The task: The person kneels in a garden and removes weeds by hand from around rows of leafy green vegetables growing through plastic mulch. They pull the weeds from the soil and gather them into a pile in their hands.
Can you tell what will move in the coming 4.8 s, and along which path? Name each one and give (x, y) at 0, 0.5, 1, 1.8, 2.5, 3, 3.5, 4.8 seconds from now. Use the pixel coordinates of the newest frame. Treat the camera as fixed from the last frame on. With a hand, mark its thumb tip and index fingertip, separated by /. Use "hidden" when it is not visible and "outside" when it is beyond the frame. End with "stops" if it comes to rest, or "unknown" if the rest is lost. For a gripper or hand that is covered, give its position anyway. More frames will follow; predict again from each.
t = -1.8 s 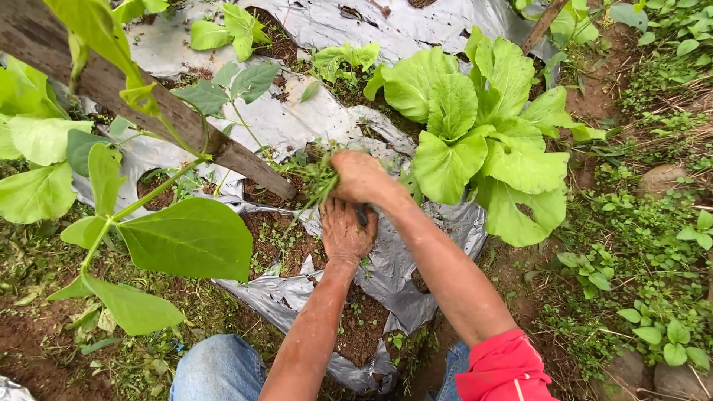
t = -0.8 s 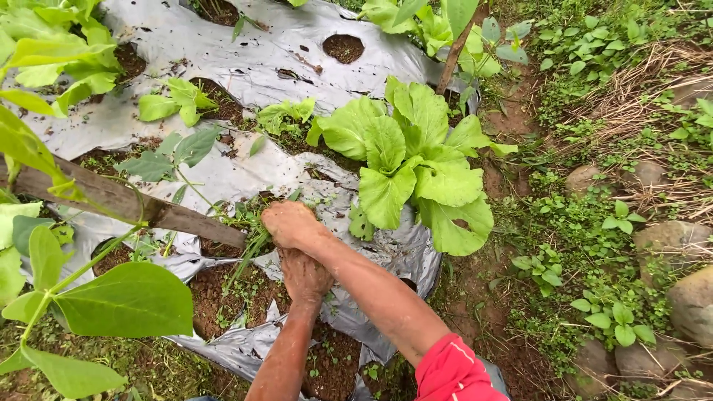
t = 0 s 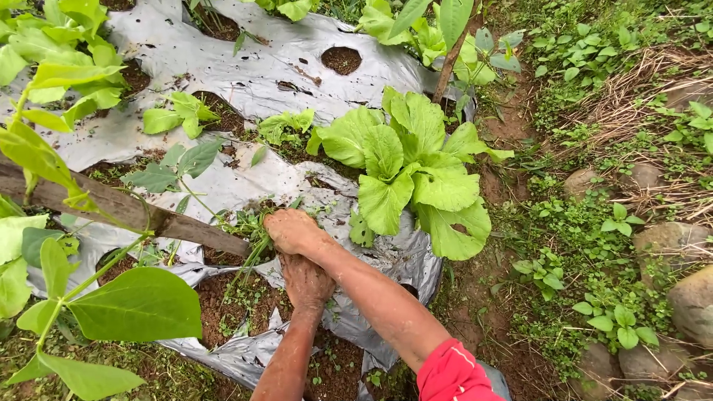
large bunch of green weeds: (257, 234) (257, 228) (320, 196) (338, 228) (332, 229) (332, 228) (325, 235) (312, 252)
small bunch of dark green weeds: hidden (319, 263) (319, 254) hidden hidden hidden (228, 283) (133, 276)
left hand: (335, 255)/(313, 236) (328, 255)/(306, 237) (326, 251)/(311, 235) (260, 264)/(275, 239) (254, 261)/(260, 260) (256, 260)/(264, 261) (239, 282)/(244, 275) (151, 266)/(147, 263)
right hand: (274, 229)/(274, 235) (282, 229)/(273, 222) (307, 200)/(308, 198) (335, 251)/(342, 222) (326, 257)/(344, 220) (323, 253)/(345, 221) (313, 243)/(319, 237) (310, 246)/(316, 237)

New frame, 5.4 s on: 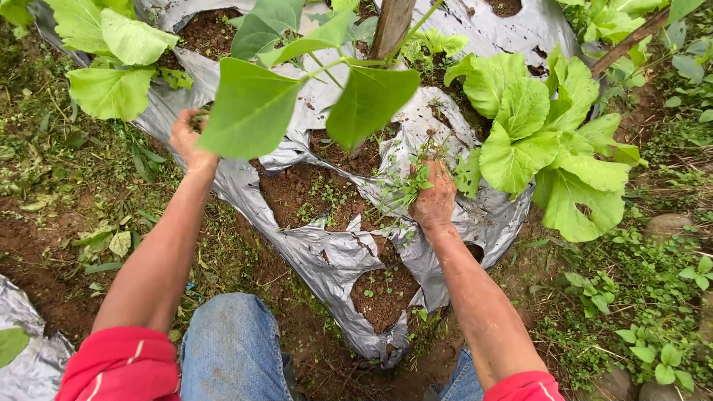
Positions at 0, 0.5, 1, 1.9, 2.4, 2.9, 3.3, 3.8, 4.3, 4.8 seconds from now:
large bunch of green weeds: (411, 182) (413, 184) (412, 184) (413, 184) (412, 183) (412, 180) (417, 178) (417, 179) (402, 214) (427, 246)
small bunch of dark green weeds: (198, 120) (329, 201) (319, 198) (322, 197) (324, 196) (315, 202) (308, 207) (300, 213) (297, 208) (296, 203)
left hand: (219, 121)/(220, 118) (340, 203)/(339, 194) (337, 198)/(335, 194) (319, 185)/(310, 182) (334, 194)/(327, 194) (322, 151)/(324, 130) (325, 137)/(318, 122) (310, 224)/(303, 201) (308, 213)/(303, 205) (305, 209)/(303, 199)
right hand: (413, 174)/(423, 165) (414, 172)/(422, 174) (413, 175)/(422, 169) (415, 176)/(424, 170) (412, 174)/(423, 165) (417, 176)/(426, 167) (418, 176)/(427, 170) (417, 182)/(430, 165) (421, 222)/(406, 196) (413, 258)/(413, 245)

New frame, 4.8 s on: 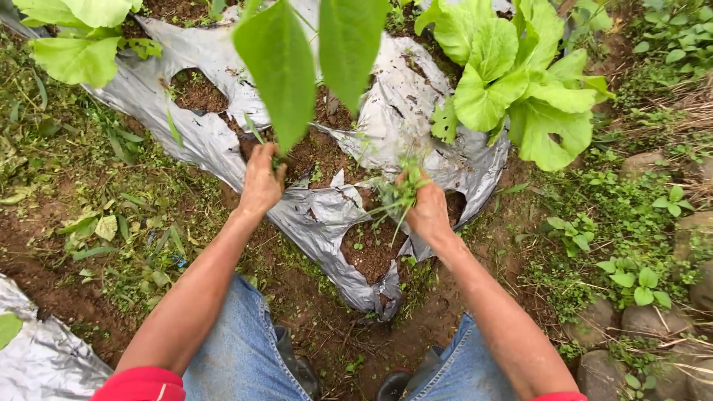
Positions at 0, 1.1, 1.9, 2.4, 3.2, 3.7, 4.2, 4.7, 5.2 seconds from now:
large bunch of green weeds: (404, 186) (360, 171) (360, 200) (405, 214) (395, 23) (384, 14) (383, 13) (383, 13) (387, 6)
small bunch of dark green weeds: (275, 163) (336, 180) (333, 180) (368, 167) (401, 105) (396, 113) stops
left hand: (285, 169)/(282, 158) (339, 189)/(347, 169) (340, 190)/(344, 173) (378, 166)/(381, 155) (402, 101)/(397, 95) (398, 108)/(391, 97) (396, 113)/(391, 101) (395, 113)/(390, 101) (394, 114)/(385, 99)
right hand: (392, 199)/(392, 186) (382, 192)/(380, 183) (377, 226)/(362, 192) (407, 237)/(397, 211) (408, 48)/(403, 45) (395, 26)/(390, 27) (394, 32)/(390, 38) (394, 37)/(390, 40) (397, 38)/(396, 22)

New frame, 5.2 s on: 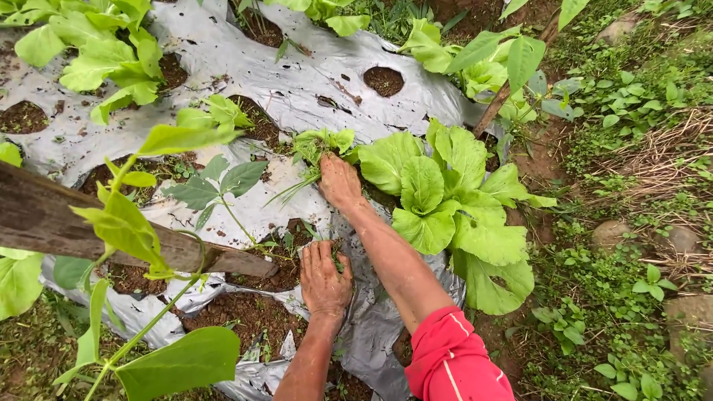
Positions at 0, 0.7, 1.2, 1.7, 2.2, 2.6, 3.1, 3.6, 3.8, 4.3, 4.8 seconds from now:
large bunch of green weeds: (313, 154) (325, 174) (332, 206) (351, 232) (360, 236) (364, 255) (369, 268) (368, 264) stops
right hand: (329, 179)/(326, 164) (317, 188)/(327, 166) (327, 217)/(334, 197) (350, 250)/(359, 236) (357, 259)/(369, 242) (364, 276)/(373, 261) (359, 276)/(366, 263) (357, 282)/(374, 259) (356, 283)/(376, 257) (355, 280)/(381, 252) (355, 278)/(378, 248)

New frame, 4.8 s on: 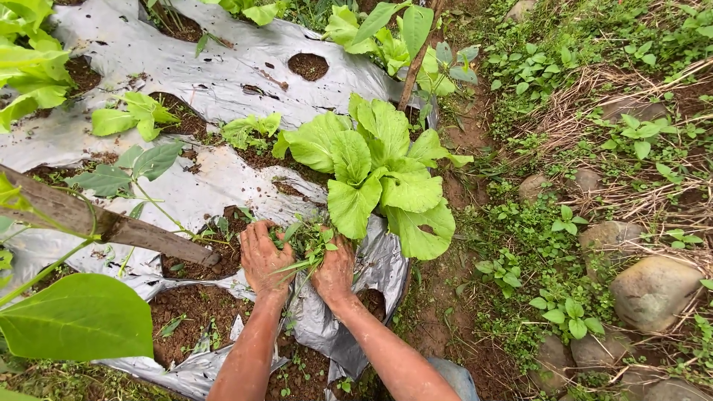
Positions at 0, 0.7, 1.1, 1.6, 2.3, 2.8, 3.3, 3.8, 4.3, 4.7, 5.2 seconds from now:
large bunch of green weeds: (314, 243) (331, 305) (344, 304) (327, 343) (373, 323) (383, 288) (344, 274) (323, 281) (325, 277) (326, 279) (323, 283)
small bunch of dark green weeds: (278, 236) (274, 237) (302, 256) (323, 205) hidden hidden (248, 245) hidden hidden hidden (221, 278)
left hand: (276, 236)/(271, 228) (273, 237)/(270, 229) (307, 255)/(308, 245) (342, 207)/(327, 207) (367, 207)/(353, 199) (359, 207)/(345, 201) (251, 244)/(250, 239) (234, 254)/(232, 242) (235, 271)/(233, 239) (223, 270)/(228, 255) (230, 284)/(228, 273)
right hand: (305, 259)/(323, 226) (337, 326)/(344, 322) (343, 329)/(354, 323) (338, 368)/(343, 352) (378, 348)/(386, 335) (400, 300)/(401, 288) (366, 287)/(355, 281) (340, 289)/(335, 280) (356, 282)/(336, 288) (355, 280)/(336, 287) (343, 291)/(330, 295)

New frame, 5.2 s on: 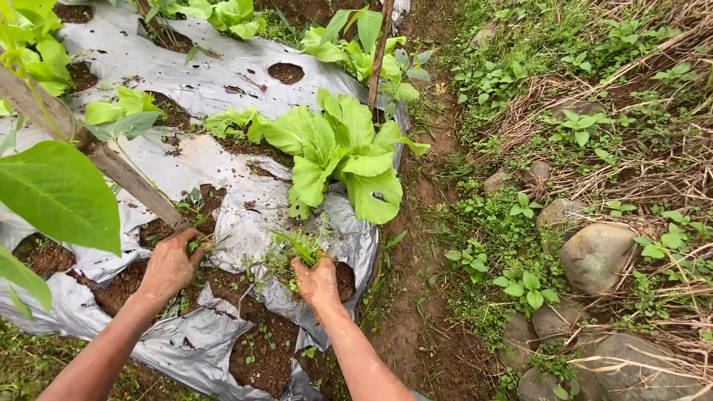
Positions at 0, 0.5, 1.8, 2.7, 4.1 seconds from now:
large bunch of green weeds: (295, 252) (290, 254) (285, 249) (160, 297) (117, 157)
small bunch of dark green weeds: (197, 244) (196, 254) (195, 299) (3, 270) (52, 192)
left hand: (205, 250)/(204, 241) (215, 256)/(212, 243) (211, 308)/(206, 300) (24, 273)/(16, 271) (57, 199)/(43, 188)
right hand: (313, 258)/(302, 266) (318, 258)/(297, 264) (291, 258)/(311, 256) (159, 310)/(176, 303) (137, 174)/(133, 165)

